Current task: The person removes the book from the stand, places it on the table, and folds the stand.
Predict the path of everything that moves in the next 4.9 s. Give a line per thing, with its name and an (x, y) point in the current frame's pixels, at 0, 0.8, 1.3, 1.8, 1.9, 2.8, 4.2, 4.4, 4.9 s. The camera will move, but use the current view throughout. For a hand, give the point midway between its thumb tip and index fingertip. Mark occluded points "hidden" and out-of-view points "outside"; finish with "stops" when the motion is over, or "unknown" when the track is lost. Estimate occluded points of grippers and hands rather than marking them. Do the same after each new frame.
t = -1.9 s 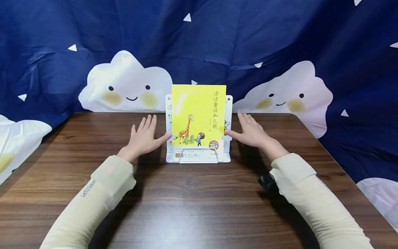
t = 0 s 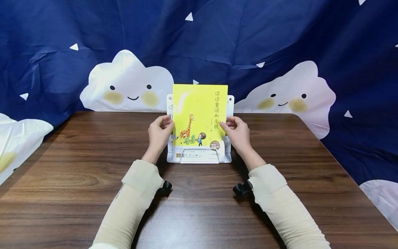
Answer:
yellow book with giraffe cover: (200, 123) (200, 123) (199, 123) (200, 122) (200, 121) (200, 108) (182, 85) (172, 91) (151, 101)
left hand: (177, 119) (178, 120) (178, 120) (178, 119) (178, 119) (176, 108) (154, 89) (146, 91) (125, 98)
right hand: (228, 121) (229, 121) (230, 122) (230, 121) (230, 121) (233, 109) (221, 86) (212, 89) (191, 98)

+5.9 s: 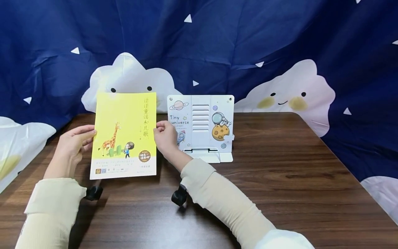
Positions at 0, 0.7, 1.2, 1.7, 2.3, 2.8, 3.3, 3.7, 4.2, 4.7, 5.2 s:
yellow book with giraffe cover: (125, 134) (125, 146) (124, 150) (128, 152) stops
left hand: (101, 128) (106, 140) (107, 144) (113, 146) (111, 147) (110, 147) (111, 147) (110, 143) (114, 133) (127, 122) (144, 115)
right hand: (160, 126) (158, 140) (157, 146) (159, 150) (159, 149) (159, 150) (158, 150) (156, 148) (152, 139) (160, 127) (175, 118)

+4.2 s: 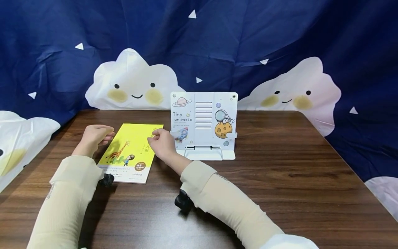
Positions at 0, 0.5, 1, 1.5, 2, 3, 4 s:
left hand: (117, 130) (130, 119) (147, 112) (163, 115) (172, 119) (177, 125) (177, 126)
right hand: (155, 136) (163, 124) (178, 116) (201, 115) (219, 119) (240, 123) (238, 124)

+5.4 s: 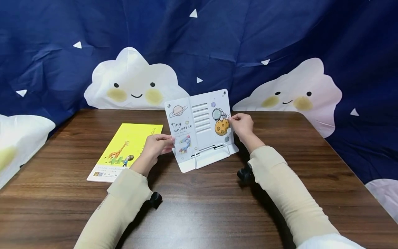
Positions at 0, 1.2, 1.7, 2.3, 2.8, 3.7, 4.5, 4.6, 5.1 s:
white folding book stand: (201, 129) (202, 133) (203, 134) (205, 136) (207, 136) stops
left hand: (179, 139) (191, 157) (198, 163) (207, 166) (216, 166) (227, 165) (231, 161) (231, 160) (233, 158)
right hand: (234, 119) (224, 115) (220, 115) (216, 115) (213, 114) (209, 115) (205, 114) stops

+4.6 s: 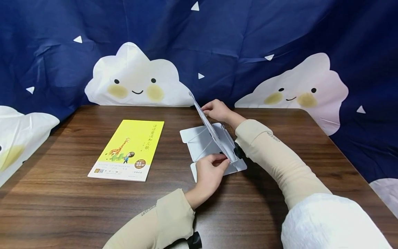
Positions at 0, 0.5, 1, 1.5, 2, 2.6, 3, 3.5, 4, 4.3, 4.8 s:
left hand: (234, 159) (236, 156) (236, 157) (230, 158) (207, 143) (199, 140) (200, 144) (199, 147) stops
right hand: (207, 111) (205, 111) (206, 110) (213, 111) (217, 113) (224, 118) (226, 124) (227, 138) (228, 147) stops

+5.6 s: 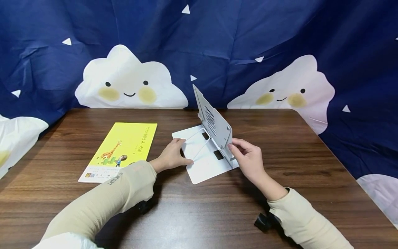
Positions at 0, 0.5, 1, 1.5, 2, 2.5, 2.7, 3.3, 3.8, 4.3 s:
left hand: (194, 151) (194, 151) (194, 151) (195, 152) (198, 146) (208, 108) (216, 99) (215, 100) (204, 103) (196, 112)
right hand: (233, 143) (237, 142) (238, 141) (239, 141) (238, 142) (238, 141) (237, 142) (234, 143) (228, 147) (220, 152)

